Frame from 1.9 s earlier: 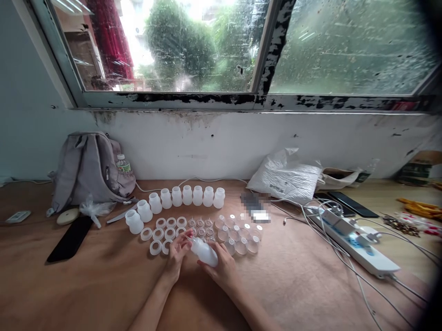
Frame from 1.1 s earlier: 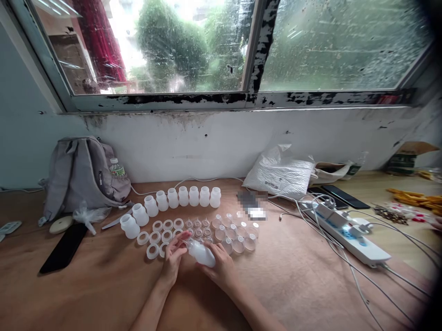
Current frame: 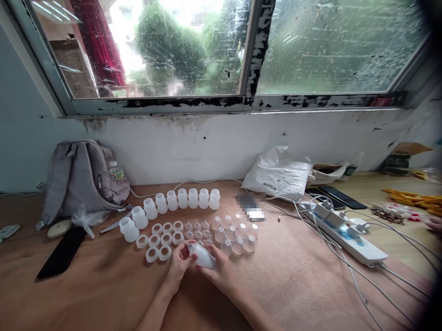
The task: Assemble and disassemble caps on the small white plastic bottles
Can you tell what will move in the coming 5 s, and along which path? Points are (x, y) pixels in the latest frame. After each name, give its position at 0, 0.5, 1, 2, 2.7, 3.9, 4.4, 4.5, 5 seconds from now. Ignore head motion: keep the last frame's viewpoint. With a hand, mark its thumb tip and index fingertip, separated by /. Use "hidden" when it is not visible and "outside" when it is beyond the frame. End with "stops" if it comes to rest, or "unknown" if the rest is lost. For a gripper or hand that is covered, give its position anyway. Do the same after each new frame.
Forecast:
white baby bottle: (203, 257) (208, 272) (206, 271) (200, 263) (202, 259) (195, 267) (194, 270) (194, 269) (194, 266)
clear dome cap: (226, 247) (226, 247) (226, 247) (232, 246) (223, 236) (216, 263) (213, 266) stops
left hand: (195, 253)/(194, 240) (196, 252)/(194, 238) (195, 251)/(195, 237) (198, 263)/(199, 245) (203, 267)/(201, 246) (181, 248)/(188, 259) stops
right hand: (200, 267)/(202, 251) (200, 265)/(202, 260) (201, 261)/(197, 257) (226, 243)/(229, 239) (225, 225)/(225, 228) (219, 252)/(215, 259) (218, 259)/(211, 262) (217, 258)/(211, 261) (215, 254)/(211, 259)

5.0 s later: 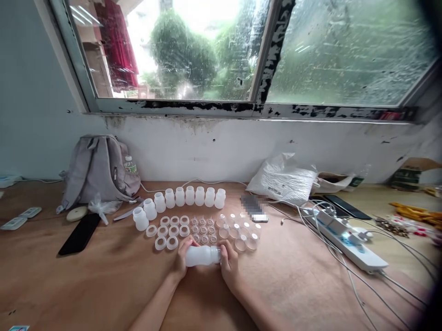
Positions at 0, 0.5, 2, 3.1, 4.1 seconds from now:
white baby bottle: (200, 257) (199, 257) (235, 201) (231, 200) (231, 200)
clear dome cap: (218, 256) (216, 256) (240, 191) (233, 191) (233, 191)
white screw ring: (172, 243) (172, 243) (172, 243) (173, 244) (199, 254)
clear silicone nipple: (213, 240) (213, 240) (213, 240) (213, 238) (199, 253)
left hand: (191, 238)/(196, 249) (193, 244)/(195, 249) (189, 239)/(190, 235) (178, 244)/(178, 237) (201, 259)/(201, 247)
right hand: (221, 246)/(217, 250) (221, 246)/(218, 252) (238, 190)/(240, 187) (212, 239)/(212, 238) (215, 247)/(207, 241)

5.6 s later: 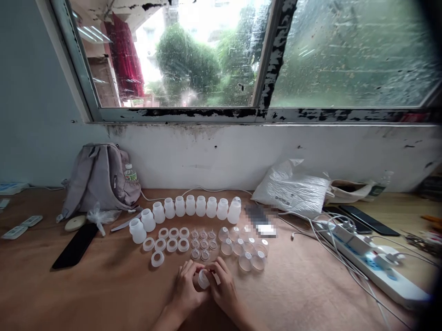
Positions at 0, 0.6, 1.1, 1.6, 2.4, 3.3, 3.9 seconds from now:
white screw ring: (204, 279) (203, 270) (204, 269) (202, 271) (204, 271) (204, 276) (196, 271)
clear silicone nipple: (205, 277) (205, 267) (206, 267) (204, 271) (206, 275) (205, 280) (196, 275)
left hand: (208, 285)/(205, 274) (209, 276)/(208, 261) (210, 276)/(208, 264) (208, 277)/(204, 265) (207, 276)/(204, 260) (206, 268)/(204, 263) (197, 272)/(196, 256)
right hand: (209, 272)/(206, 276) (206, 263)/(208, 264) (208, 262)/(206, 265) (205, 264)/(206, 264) (208, 263)/(206, 263) (213, 259)/(214, 267) (215, 260)/(214, 267)

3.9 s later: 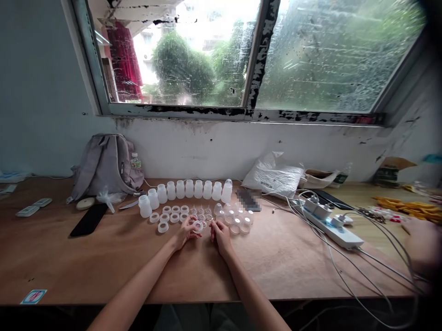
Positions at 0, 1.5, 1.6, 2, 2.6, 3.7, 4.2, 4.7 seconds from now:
white screw ring: (198, 226) (183, 210) (185, 209) (191, 210) (190, 217) (189, 221) stops
clear silicone nipple: (198, 225) (183, 210) (185, 210) (191, 210) hidden hidden hidden hidden
white baby bottle: (217, 191) (214, 182) (216, 188) (210, 220) (202, 225) (201, 228) stops
left hand: (198, 228)/(197, 220) (180, 208)/(183, 212) (182, 209)/(185, 212) (187, 212)/(189, 211) (191, 214)/(191, 215) (188, 212)/(185, 225) stops
right hand: (212, 220)/(211, 227) (218, 180)/(221, 180) (220, 184)/(223, 185) (204, 220)/(208, 210) (204, 227)/(205, 216) (203, 230)/(200, 218) (203, 231)/(200, 218) (198, 233)/(199, 218)

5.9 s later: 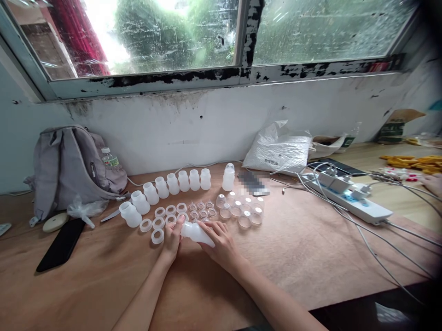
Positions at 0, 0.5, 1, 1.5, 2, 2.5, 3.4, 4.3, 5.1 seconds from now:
white screw ring: (186, 229) (186, 229) (189, 225) (188, 223) (189, 223) (190, 223) (193, 223) (193, 224) (188, 212)
clear silicone nipple: hidden hidden hidden (184, 219) (184, 219) (186, 219) (189, 219) (188, 220) (188, 202)
white baby bottle: (200, 235) (200, 237) (202, 233) (202, 231) (203, 232) (203, 232) (204, 232) (205, 233) (188, 232)
left hand: (184, 217)/(180, 234) (184, 218)/(181, 232) (184, 220)/(186, 218) (183, 219)/(184, 210) (182, 218)/(182, 209) (185, 218)/(184, 210) (190, 219)/(189, 211) (194, 225)/(189, 210) (182, 217)/(196, 220)
right hand: (201, 241)/(198, 223) (199, 244)/(198, 223) (201, 241)/(204, 226) (200, 239)/(203, 227) (201, 240)/(204, 226) (201, 239)/(204, 226) (202, 238)/(205, 224) (201, 239)/(207, 223) (215, 223)/(216, 215)

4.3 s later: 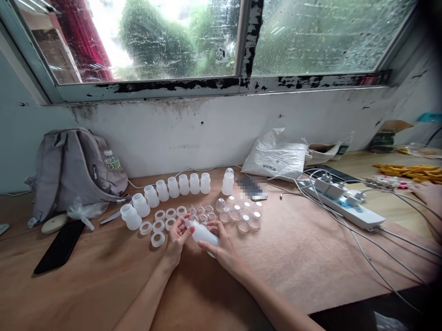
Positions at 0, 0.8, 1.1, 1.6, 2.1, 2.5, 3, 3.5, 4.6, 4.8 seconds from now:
white screw ring: (193, 227) (189, 215) (191, 216) (205, 227) (207, 225) (206, 227) (200, 229) (199, 230) (216, 177) (215, 177)
clear silicone nipple: (188, 222) (188, 205) (192, 206) (207, 219) (210, 218) (208, 219) (202, 221) (200, 221) hidden hidden
white baby bottle: (204, 236) (188, 235) (189, 236) (199, 246) (201, 246) (200, 247) (198, 247) (197, 248) (214, 185) (213, 185)
clear dome cap: (244, 224) (244, 224) (243, 224) (224, 216) (209, 218) (206, 221) (200, 223) (198, 224) (215, 173) (214, 172)
left hand: (194, 228)/(189, 213) (182, 219)/(196, 223) (185, 220)/(198, 223) (210, 247)/(207, 237) (212, 250)/(209, 236) (212, 248)/(207, 238) (210, 246)/(203, 241) (211, 247)/(203, 242) (182, 222)/(181, 218) (184, 224)/(187, 222)
right hand: (201, 242)/(207, 227) (214, 226)/(215, 218) (239, 217)/(241, 211) (231, 213)/(229, 207) (215, 212)/(210, 208) (211, 216)/(208, 213) (203, 214)/(207, 220) (203, 216)/(202, 218) (214, 173)/(213, 172) (213, 173)/(213, 171)

